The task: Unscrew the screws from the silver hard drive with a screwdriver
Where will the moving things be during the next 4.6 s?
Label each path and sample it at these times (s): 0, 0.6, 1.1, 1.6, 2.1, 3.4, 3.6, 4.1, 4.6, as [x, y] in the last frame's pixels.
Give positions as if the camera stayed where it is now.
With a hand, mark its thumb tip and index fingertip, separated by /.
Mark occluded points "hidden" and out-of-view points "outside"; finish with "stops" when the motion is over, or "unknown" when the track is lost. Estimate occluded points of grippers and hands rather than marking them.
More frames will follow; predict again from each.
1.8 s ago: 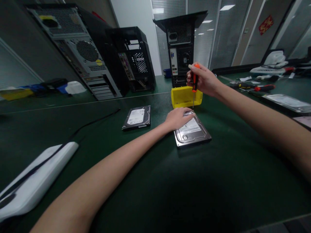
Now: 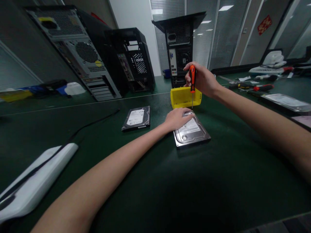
right hand: [195, 58]/[187, 71] [188, 67]/[189, 71] [194, 62]/[185, 70] [191, 66]/[189, 71] [186, 72]/[188, 70] [194, 63]/[191, 73] [196, 61]/[190, 73] [191, 68]/[193, 73] [195, 67]/[193, 72]

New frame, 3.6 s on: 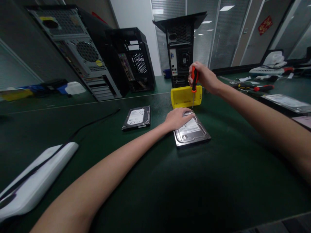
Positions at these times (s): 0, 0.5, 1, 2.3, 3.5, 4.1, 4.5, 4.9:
right hand: [196, 61]/[190, 73] [191, 68]/[193, 73] [196, 66]/[193, 72] [192, 71]/[191, 73] [187, 72]/[186, 75] [185, 74]/[181, 70] [192, 65]/[187, 74] [192, 63]/[187, 73]

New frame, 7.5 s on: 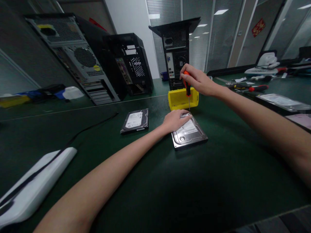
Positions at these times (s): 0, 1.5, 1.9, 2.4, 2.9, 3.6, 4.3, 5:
orange and black screwdriver: [188, 91] [191, 90] [193, 89] [193, 90] [193, 89] [194, 89] [192, 90] [188, 91]
right hand: [183, 76]/[181, 79] [182, 83]/[186, 80] [190, 71]/[190, 77] [189, 75]/[190, 80] [191, 73]/[189, 77] [190, 76]/[191, 79] [184, 80]/[186, 79] [179, 72]/[185, 80]

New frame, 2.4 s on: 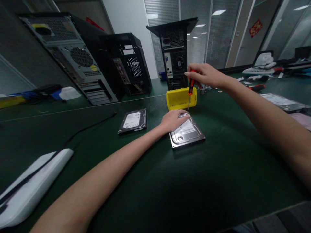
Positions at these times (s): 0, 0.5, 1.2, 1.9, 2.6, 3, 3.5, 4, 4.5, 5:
orange and black screwdriver: [190, 90] [189, 89] [190, 89] [187, 90] [181, 92] [180, 92] [181, 92] [183, 90] [179, 91] [179, 91]
right hand: [187, 75]/[187, 80] [188, 73]/[187, 77] [187, 76]/[189, 79] [182, 80]/[183, 80] [176, 72]/[183, 80] [178, 75]/[183, 79] [181, 72]/[185, 81] [180, 75]/[181, 81] [177, 76]/[182, 80] [179, 75]/[182, 82]

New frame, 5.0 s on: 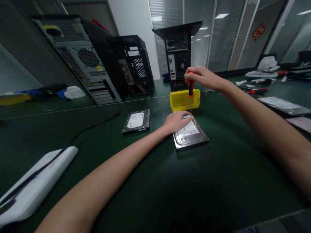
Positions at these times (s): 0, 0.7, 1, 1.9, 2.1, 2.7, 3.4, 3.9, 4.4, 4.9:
orange and black screwdriver: [190, 92] [191, 92] [189, 92] [211, 111] [211, 113] stops
right hand: [185, 77]/[187, 83] [182, 80]/[189, 82] [182, 80]/[189, 82] [202, 105]/[208, 106] [201, 108]/[206, 109] [201, 109]/[204, 110] [201, 103]/[202, 106] [196, 101]/[199, 104] [185, 106]/[181, 104] [183, 107]/[179, 105]

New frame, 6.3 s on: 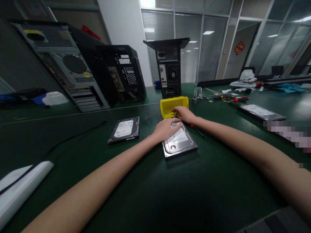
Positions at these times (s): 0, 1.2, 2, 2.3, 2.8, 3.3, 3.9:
small metal screw: hidden hidden hidden hidden [174, 111] [160, 121] [158, 124]
left hand: [182, 124]/[181, 121] [180, 123]/[176, 115] [169, 120]/[174, 117] [164, 118]/[169, 115] [159, 126]/[162, 118] [158, 120]/[160, 121] [157, 120]/[162, 124]
right hand: [178, 114]/[172, 112] [183, 111]/[178, 112] [178, 119]/[178, 120] [179, 119]/[178, 119] [175, 112]/[174, 111] [164, 124]/[160, 123] [163, 128]/[159, 129]

